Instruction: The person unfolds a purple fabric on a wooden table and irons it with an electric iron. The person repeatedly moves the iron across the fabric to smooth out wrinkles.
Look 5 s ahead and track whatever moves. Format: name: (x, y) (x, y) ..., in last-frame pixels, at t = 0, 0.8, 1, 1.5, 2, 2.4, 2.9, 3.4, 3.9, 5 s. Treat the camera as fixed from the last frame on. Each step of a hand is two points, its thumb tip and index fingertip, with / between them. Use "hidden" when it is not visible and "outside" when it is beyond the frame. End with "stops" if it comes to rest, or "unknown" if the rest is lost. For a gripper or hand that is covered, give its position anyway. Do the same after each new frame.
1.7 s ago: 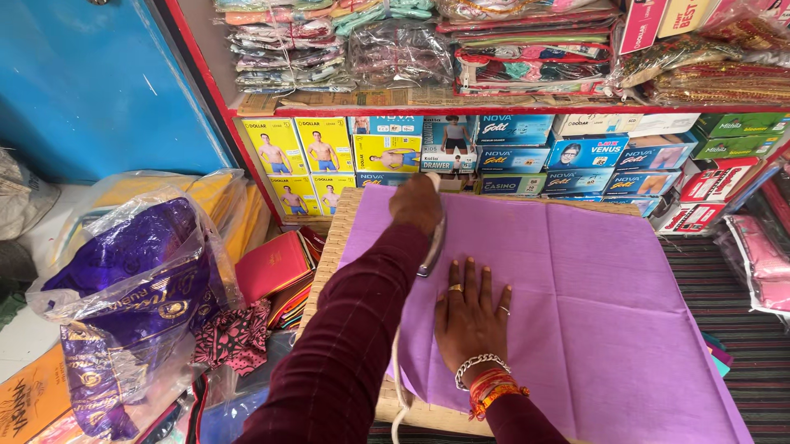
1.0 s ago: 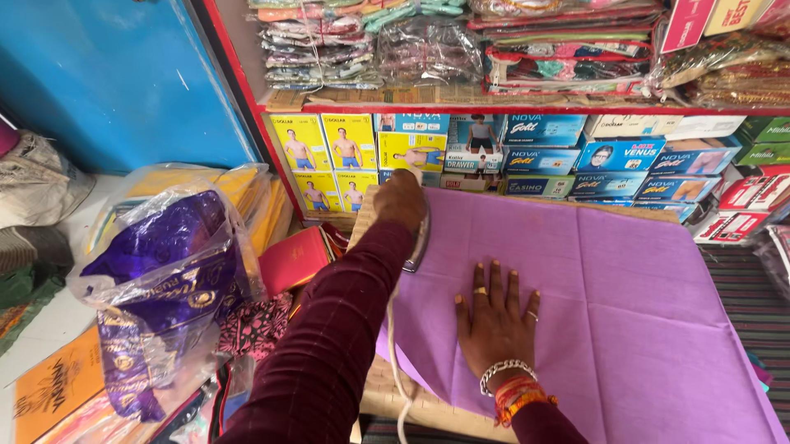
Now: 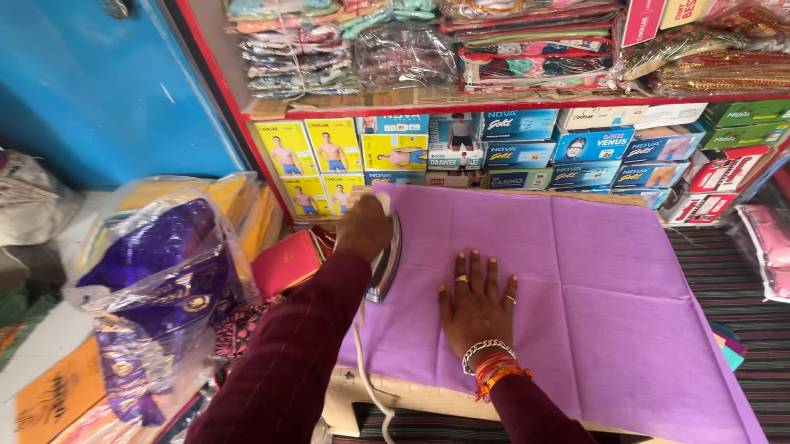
white and chrome electric iron: (381, 250) (406, 328) (382, 329) (402, 346) (397, 352) (435, 359) (399, 357) (393, 335) (408, 336) (390, 297)
left hand: (389, 216)/(370, 209) (459, 297)/(432, 288) (436, 307)/(408, 296) (451, 340)/(436, 311) (448, 361)/(438, 326) (486, 378)/(470, 343) (452, 368)/(436, 332) (445, 328)/(425, 303) (442, 305)/(417, 291) (404, 259)/(376, 250)
right hand: (443, 288)/(463, 253) (480, 313)/(487, 275) (500, 316)/(513, 275) (491, 317)/(498, 275) (495, 326)/(500, 284) (503, 322)/(503, 282) (504, 319)/(506, 280) (497, 319)/(503, 280) (484, 309)/(485, 275) (470, 308)/(488, 271)

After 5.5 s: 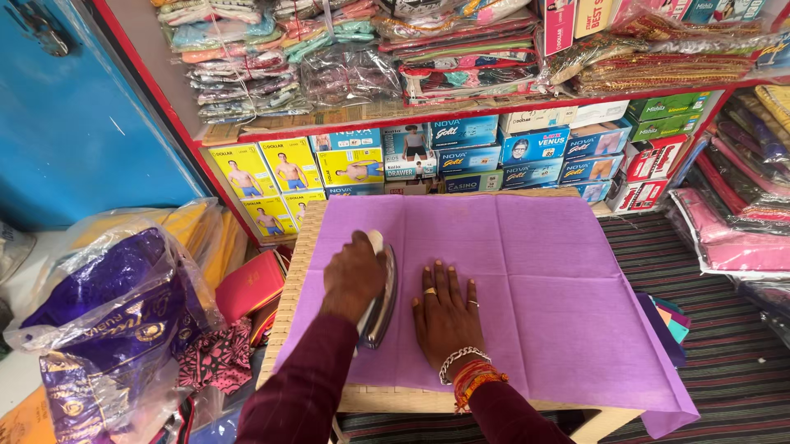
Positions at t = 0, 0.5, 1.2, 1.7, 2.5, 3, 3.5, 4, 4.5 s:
white and chrome electric iron: (373, 289) (372, 305) (363, 301) (333, 301) (272, 304) (260, 290) (263, 287) (271, 294) (281, 295)
left hand: (387, 249)/(362, 248) (388, 269)/(364, 263) (378, 264)/(355, 258) (346, 259)/(319, 256) (276, 261)/(245, 263) (255, 244)/(230, 254) (257, 245)/(235, 257) (269, 250)/(244, 246) (285, 250)/(259, 254)
right hand: (417, 299)/(429, 266) (415, 301)/(427, 267) (413, 303)/(428, 268) (411, 303)/(425, 268) (402, 305)/(419, 267) (364, 322)/(376, 277) (345, 325)/(359, 280) (358, 313)/(377, 270) (362, 317)/(380, 274)

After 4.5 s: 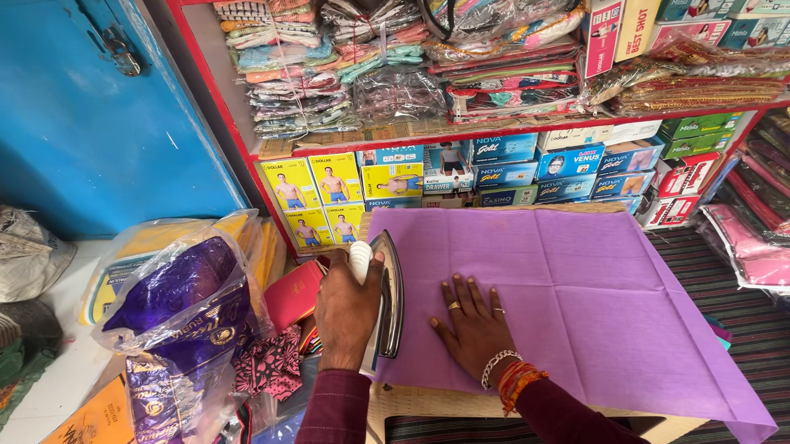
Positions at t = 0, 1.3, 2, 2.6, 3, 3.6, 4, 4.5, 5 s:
white and chrome electric iron: (377, 298) (429, 314) (438, 294) (437, 286) (439, 311) (439, 303) (429, 262) (433, 273) (423, 306)
left hand: (382, 256)/(352, 260) (442, 281)/(418, 277) (444, 260)/(423, 257) (447, 250)/(425, 248) (454, 272)/(430, 269) (451, 267)/(427, 264) (439, 228)/(415, 227) (444, 239)/(421, 239) (437, 269)/(412, 266)
right hand: (434, 321)/(448, 281) (466, 308)/(477, 274) (470, 306)/(479, 271) stops

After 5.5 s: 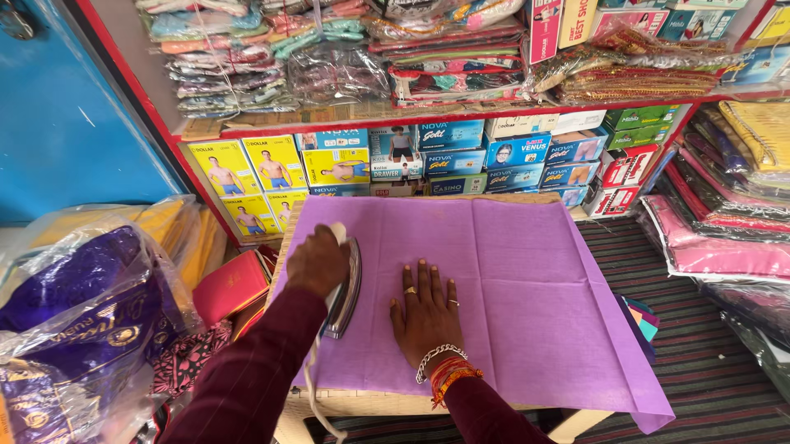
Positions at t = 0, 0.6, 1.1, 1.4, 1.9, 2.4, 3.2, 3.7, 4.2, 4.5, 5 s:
white and chrome electric iron: (338, 281) (346, 275) (349, 298) (340, 259) (361, 254) (321, 319) (285, 285) (231, 274) (248, 283) (311, 328) (346, 317)
left hand: (350, 242)/(324, 240) (359, 237)/(333, 235) (364, 258)/(341, 254) (352, 224)/(326, 223) (372, 220)/(349, 218) (332, 277)/(306, 272) (283, 242)/(255, 254) (223, 236)/(196, 252) (243, 244)/(219, 256) (326, 283)/(303, 279) (381, 281)/(359, 275)
right hand: (395, 301)/(410, 265) (392, 299)/(409, 263) (389, 300)/(406, 263) (391, 302)/(408, 264) (392, 300)/(407, 263) (387, 302)/(404, 265) (378, 304)/(400, 265) (321, 335)/(337, 288) (311, 333)/(328, 288) (401, 301)/(411, 268) (460, 303)/(473, 267)

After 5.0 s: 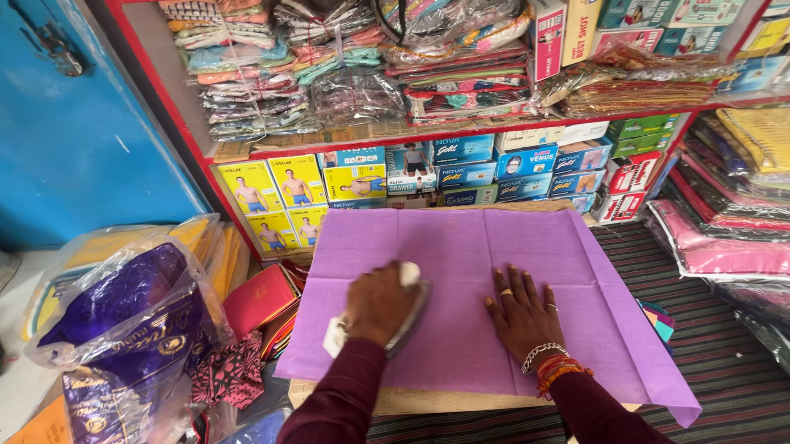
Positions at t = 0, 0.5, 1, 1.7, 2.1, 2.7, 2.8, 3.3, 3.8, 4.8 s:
white and chrome electric iron: (388, 313) (394, 307) (413, 311) (439, 304) (453, 301) (446, 324) (460, 324) (432, 336) (429, 355) (393, 308)
left hand: (419, 280)/(397, 275) (433, 278)/(408, 275) (452, 284)/(428, 280) (478, 273)/(453, 273) (495, 274)/(468, 273) (491, 314)/(469, 300) (510, 318)/(490, 298) (476, 341)/(461, 315) (474, 363)/(461, 336) (414, 278)/(390, 272)
right hand: (489, 301)/(499, 268) (510, 299)/(519, 269) (510, 297)/(520, 268) (514, 294)/(525, 266) (519, 293)/(529, 264) (545, 290)/(550, 268) (544, 290)/(547, 269) (537, 295)/(544, 271) (534, 294)/(540, 268) (439, 302)/(443, 271)

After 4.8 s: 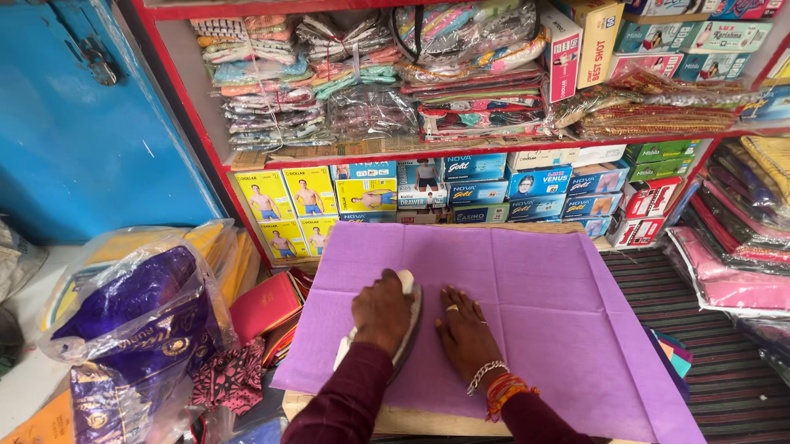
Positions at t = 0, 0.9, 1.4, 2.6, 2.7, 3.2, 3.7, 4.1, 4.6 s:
white and chrome electric iron: (393, 323) (393, 335) (384, 331) (380, 308) (373, 324) (351, 331) (335, 302) (322, 300) (323, 302)
left hand: (414, 294)/(391, 287) (405, 300)/(382, 293) (395, 295)/(370, 288) (394, 280)/(370, 273) (387, 292)/(364, 285) (366, 290)/(336, 291) (345, 264)/(317, 270) (327, 261)/(300, 273) (329, 263)/(301, 271)
right hand: (439, 319)/(445, 289) (433, 319)/(438, 289) (432, 319)/(441, 288) (435, 322)/(443, 290) (433, 321)/(442, 290) (430, 321)/(438, 287) (409, 337)/(420, 292) (369, 376)/(382, 305) (399, 414)/(401, 385)

